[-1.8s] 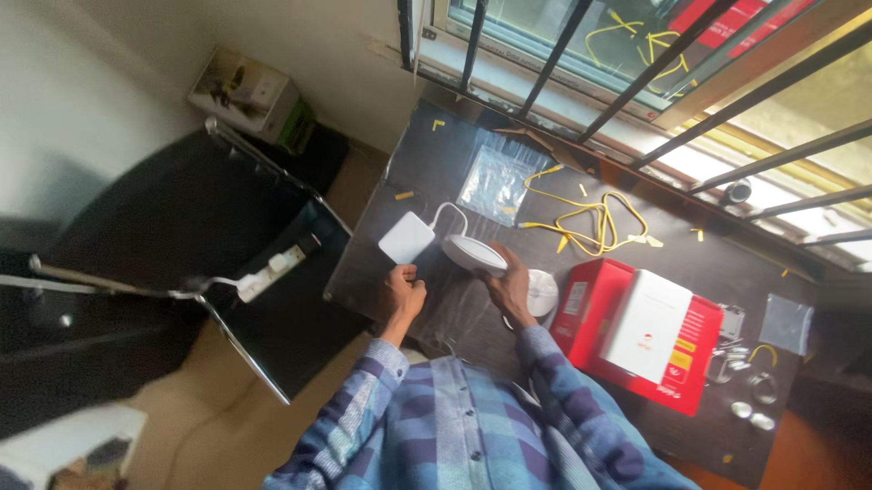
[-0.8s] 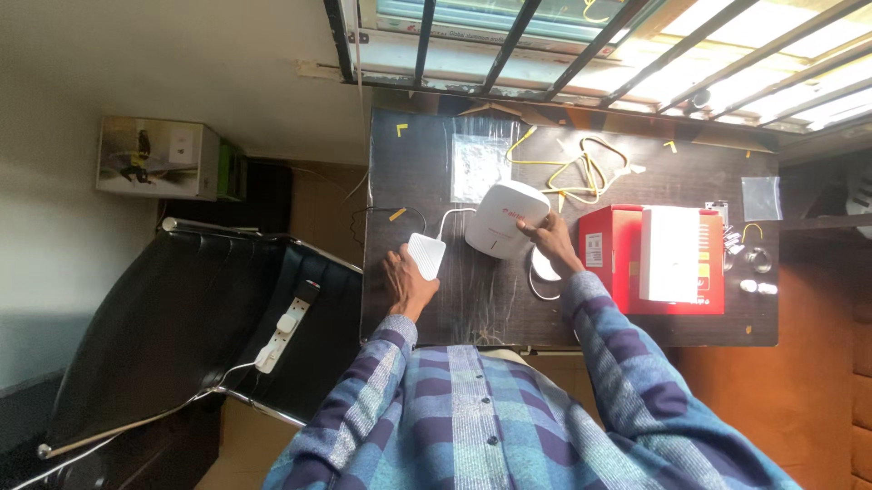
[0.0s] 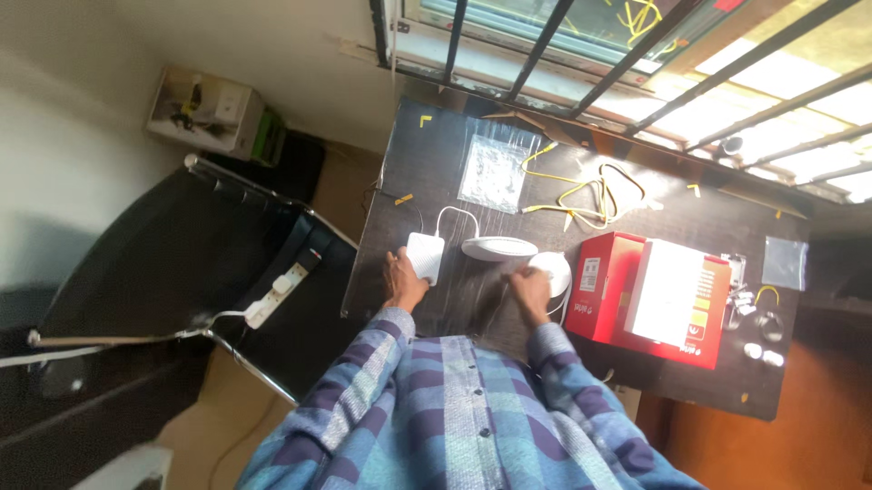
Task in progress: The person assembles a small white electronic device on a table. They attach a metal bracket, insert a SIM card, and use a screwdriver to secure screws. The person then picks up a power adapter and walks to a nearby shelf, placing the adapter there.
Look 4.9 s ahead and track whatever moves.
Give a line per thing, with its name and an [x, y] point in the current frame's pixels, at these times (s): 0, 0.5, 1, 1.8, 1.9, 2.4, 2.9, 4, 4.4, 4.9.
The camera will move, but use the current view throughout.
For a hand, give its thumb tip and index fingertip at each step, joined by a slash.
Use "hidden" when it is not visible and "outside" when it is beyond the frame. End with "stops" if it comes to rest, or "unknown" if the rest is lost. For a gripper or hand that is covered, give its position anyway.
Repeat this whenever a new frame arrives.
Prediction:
white oval router: [499, 249] [499, 249] [499, 249] [499, 249] [499, 249] [499, 249] [499, 249] [483, 283] [480, 278] [484, 269]
left hand: [429, 281]/[405, 250] [423, 313]/[407, 281] [415, 267]/[407, 252] [417, 273]/[406, 264] [417, 273]/[406, 266] [418, 272]/[406, 265] [417, 272]/[405, 265] [474, 286]/[471, 274] [469, 278]/[461, 269] [474, 261]/[456, 251]
right hand: [507, 276]/[514, 279] [439, 267]/[445, 253] [435, 270]/[445, 261] [421, 232]/[422, 242] [422, 232]/[424, 247] [423, 234]/[430, 239] [423, 230]/[433, 226] [490, 255]/[492, 249] [470, 246]/[482, 247] [481, 228]/[489, 231]

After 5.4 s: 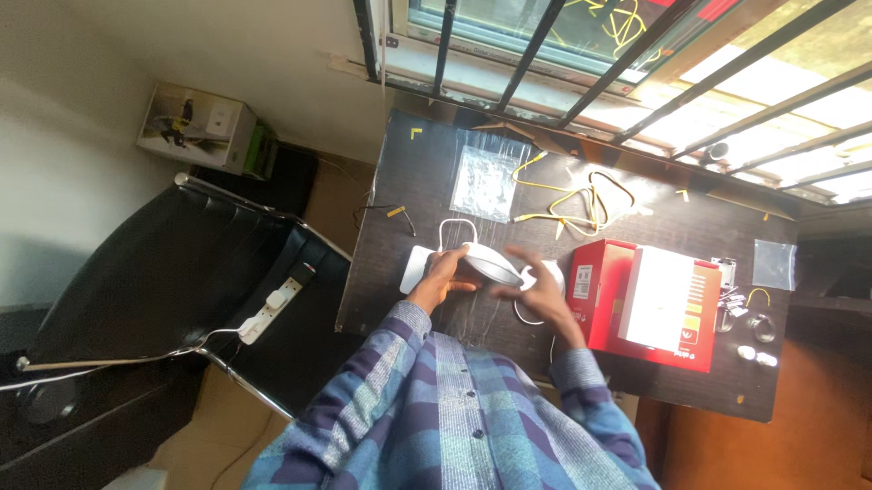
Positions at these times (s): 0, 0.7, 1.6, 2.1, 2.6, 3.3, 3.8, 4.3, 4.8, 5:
white power adapter with short cable: [417, 269] [424, 271] [432, 312] [410, 439] outside outside outside outside outside outside
left hand: [466, 244]/[469, 254] [429, 276]/[407, 258] [450, 321]/[420, 290] [434, 427]/[388, 401] outside outside outside outside outside outside
right hand: [498, 292]/[508, 254] [501, 281]/[505, 247] [458, 319]/[453, 298] [426, 423]/[414, 404] outside outside outside outside outside outside

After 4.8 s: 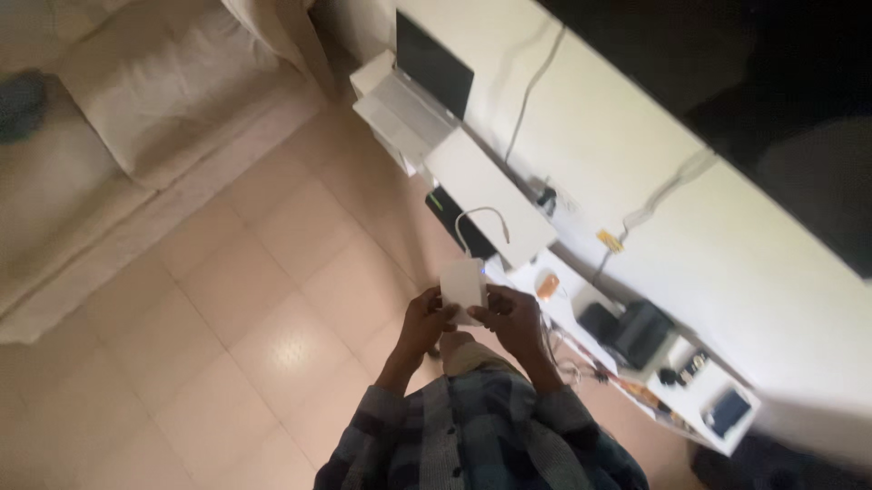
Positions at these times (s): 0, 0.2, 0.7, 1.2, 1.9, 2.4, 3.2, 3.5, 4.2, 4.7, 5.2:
white power adapter with short cable: [463, 289] [446, 223] [458, 168] [465, 194] [477, 199] [482, 159] hidden hidden hidden hidden hidden
left hand: [453, 302]/[450, 286] [438, 239]/[435, 231] [440, 183]/[444, 171] [414, 200]/[421, 195] [412, 210]/[415, 208] [432, 205]/[444, 203] outside outside outside outside outside
right hand: [472, 310]/[479, 289] [453, 241]/[461, 222] [461, 200]/[469, 195] [463, 216]/[466, 220] [477, 217]/[483, 219] [473, 214]/[471, 215] outside outside outside outside outside

